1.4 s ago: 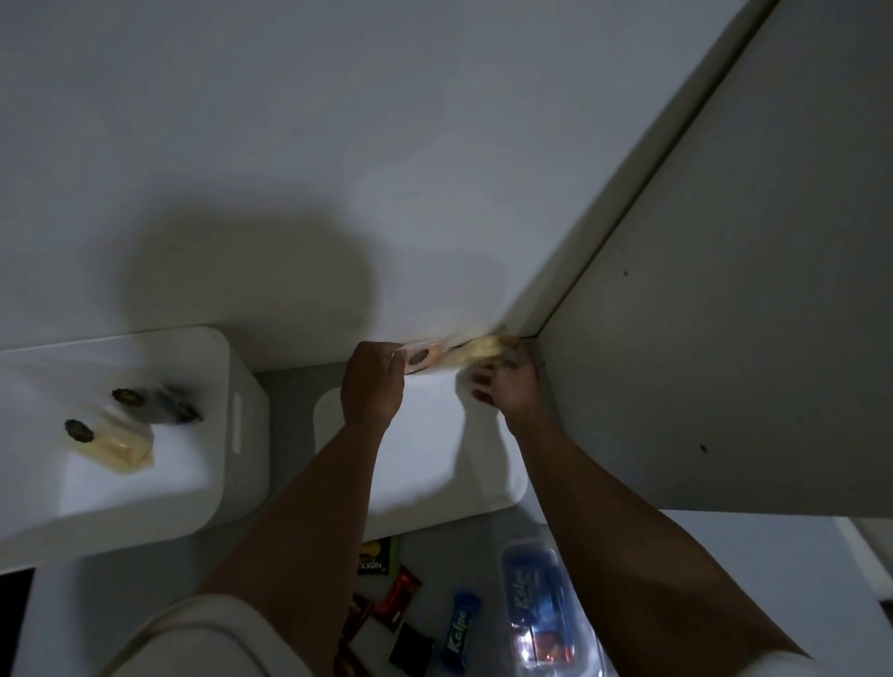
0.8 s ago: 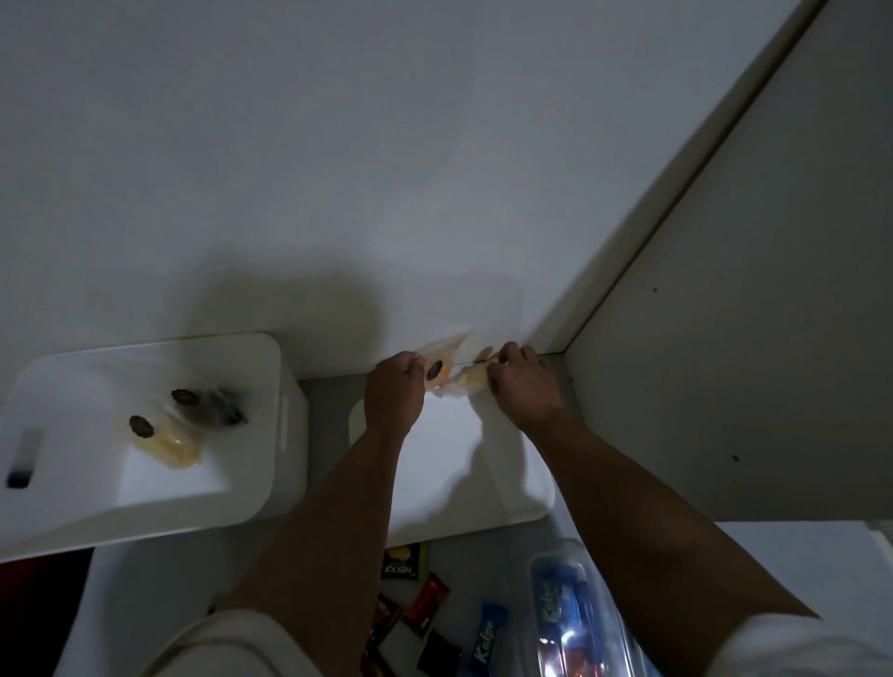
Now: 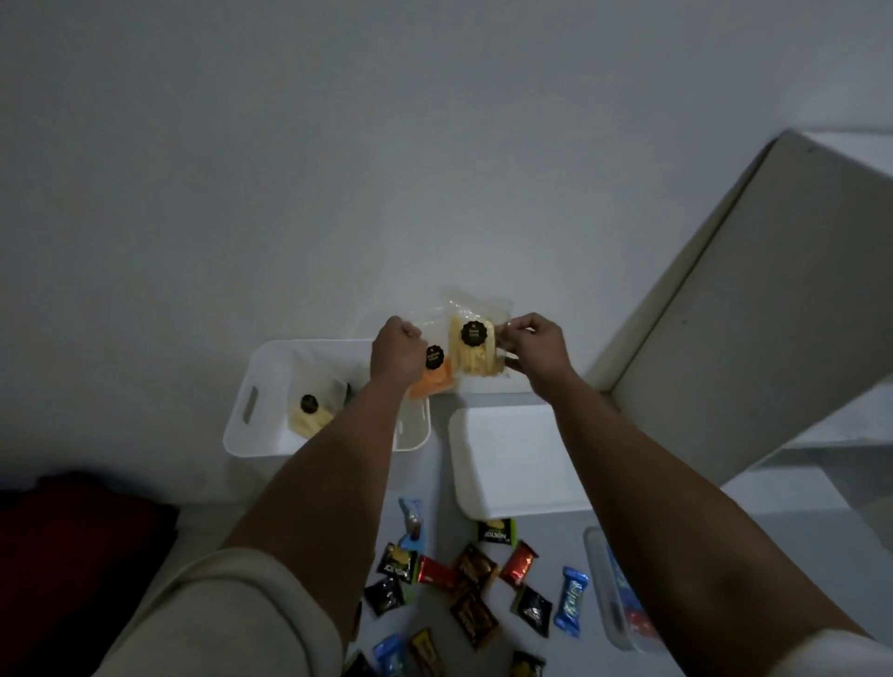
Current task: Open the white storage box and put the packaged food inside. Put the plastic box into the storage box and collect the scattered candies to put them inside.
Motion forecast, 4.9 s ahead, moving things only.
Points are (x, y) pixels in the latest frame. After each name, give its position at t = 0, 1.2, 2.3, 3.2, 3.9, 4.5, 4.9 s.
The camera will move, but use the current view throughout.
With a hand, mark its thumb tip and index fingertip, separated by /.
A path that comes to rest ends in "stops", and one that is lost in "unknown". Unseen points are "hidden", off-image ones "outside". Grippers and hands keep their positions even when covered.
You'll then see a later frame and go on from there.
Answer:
orange snack bag: (433, 367) (338, 413) (329, 417) stops
yellow snack bag: (476, 342) (368, 401) (376, 427) (376, 427) (376, 427) hidden hidden
clear plastic box of blue and red snacks: (624, 593) (624, 593) (624, 593) (631, 587) (610, 583) (452, 421) (380, 433)
clear plastic box of light blue candies: hidden (707, 566) (707, 566) (712, 561) (650, 587) (451, 382) (379, 400)
left hand: (415, 341)/(417, 337) (310, 382)/(314, 387) (566, 468)/(560, 460) (627, 583)/(617, 595) (665, 610)/(628, 596) (440, 374)/(435, 394) (361, 387)/(356, 407)
right hand: (508, 338)/(509, 334) (390, 393)/(386, 395) (643, 491)/(635, 488) (786, 594)/(776, 587) (696, 592)/(683, 559) (489, 367)/(484, 338) (395, 381)/(398, 384)

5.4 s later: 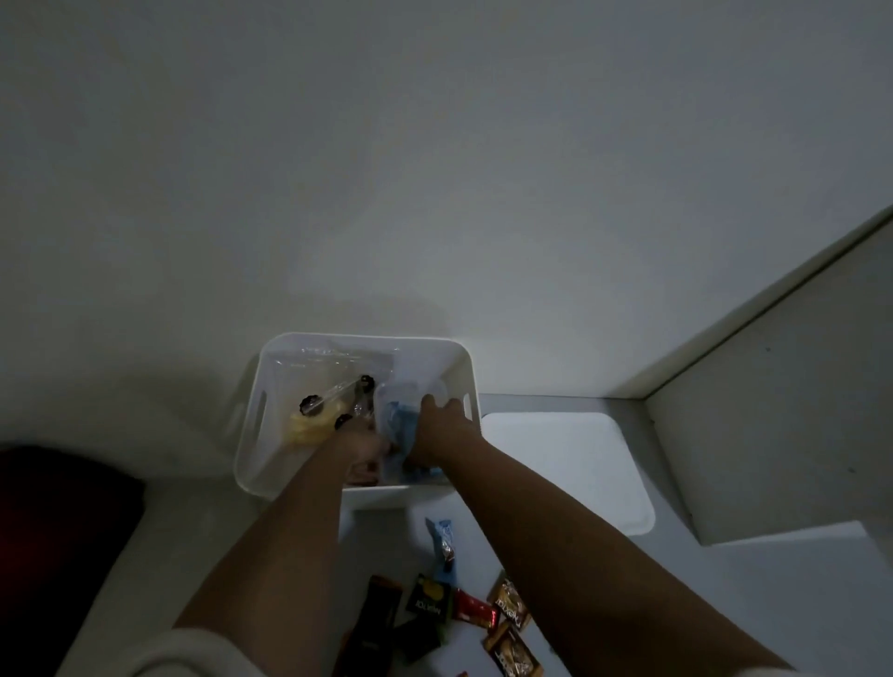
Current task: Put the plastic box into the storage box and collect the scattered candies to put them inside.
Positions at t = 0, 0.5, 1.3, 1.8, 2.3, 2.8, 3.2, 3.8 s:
clear plastic box of light blue candies: (409, 426) (425, 438) stops
handful of blue and black candies: outside outside outside outside outside outside (407, 646) outside
handful of brown, yellow and black candies: (546, 670) (546, 670) (562, 673) (516, 671) (495, 676) (472, 672) (489, 658) (535, 652)
left hand: (390, 456)/(384, 450) (425, 426)/(418, 417) outside/(375, 659) outside/(446, 665) outside/(445, 663) outside outside/(425, 671) outside
right hand: (399, 469)/(429, 404) (494, 442)/(504, 417) outside/(603, 622) outside/(509, 666) outside/(501, 665) outside/(480, 665) outside/(494, 651) outside/(541, 649)

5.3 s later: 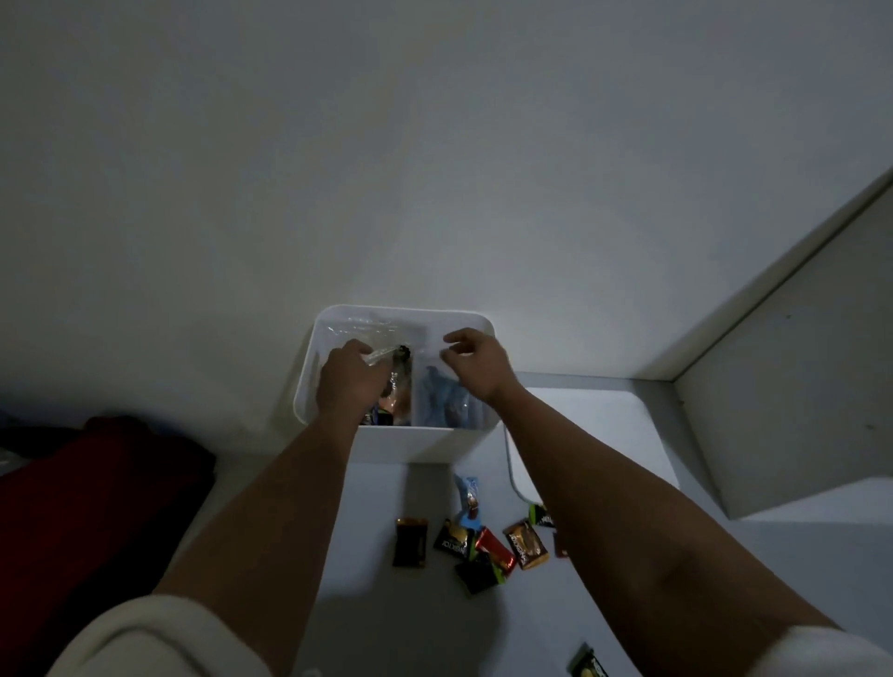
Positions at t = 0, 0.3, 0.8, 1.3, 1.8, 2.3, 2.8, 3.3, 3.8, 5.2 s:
handful of light blue, red and black candies: (458, 539) (458, 539) (465, 544) (477, 544) (478, 565) (475, 563) (474, 546) (443, 531) (418, 437) (345, 398)
handful of brown, green and red candies: (536, 536) (536, 536) (536, 536) (539, 529) (531, 544) (512, 550) (507, 539) (526, 531) (500, 446) (388, 397)
left hand: (387, 360)/(372, 352) (455, 476)/(457, 474) (499, 608)/(453, 515) (520, 590)/(483, 498) (520, 605)/(488, 530) (501, 577)/(483, 562) (499, 557)/(486, 544) (478, 539)/(462, 538) (464, 456)/(438, 454) (491, 345)/(478, 362)
right hand: (443, 356)/(445, 345) (578, 451)/(571, 445) outside/(583, 649) (551, 549)/(564, 511) (539, 581)/(556, 521) (527, 569)/(538, 555) (530, 552)/(529, 538) (541, 551)/(541, 538) (512, 472)/(513, 466) (524, 369)/(530, 370)

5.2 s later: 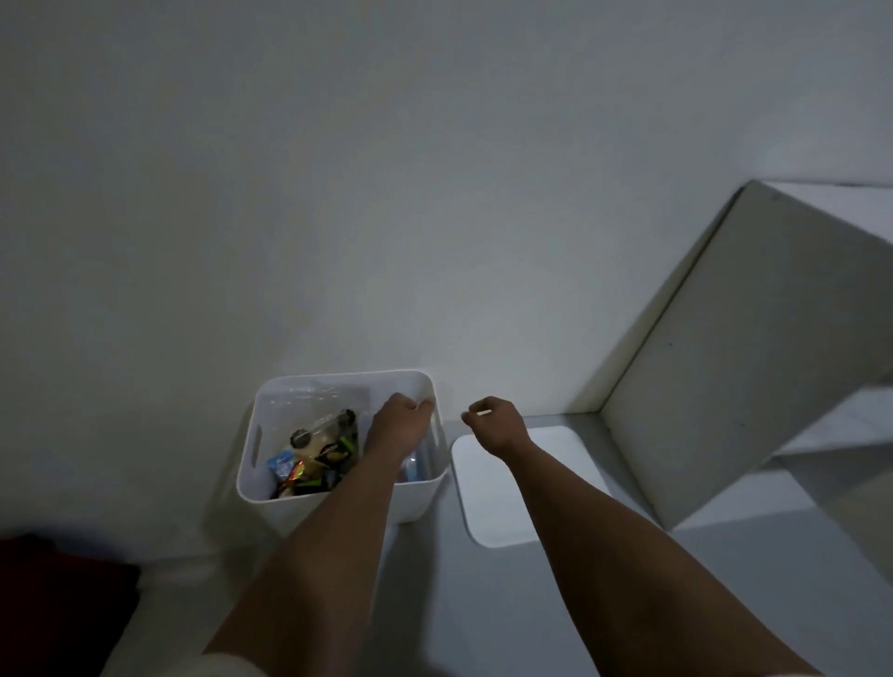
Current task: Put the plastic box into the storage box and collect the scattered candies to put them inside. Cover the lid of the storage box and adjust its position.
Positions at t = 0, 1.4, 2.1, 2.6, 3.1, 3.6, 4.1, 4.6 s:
white storage box lid: (523, 484) (551, 501) (576, 467) (445, 421) (350, 423) (353, 433) stops
left hand: (430, 396)/(420, 413) (506, 485)/(473, 495) (528, 469)/(508, 449) (359, 418)/(360, 417) (256, 423)/(251, 424) (258, 447)/(253, 428) (250, 440)/(245, 420) (270, 440)/(260, 414)
right hand: (463, 415)/(469, 415) (616, 486)/(615, 490) (663, 469)/(658, 486) (543, 406)/(540, 430) (436, 407)/(438, 413) (445, 434)/(444, 420) (443, 428)/(434, 423) (425, 431)/(435, 404)

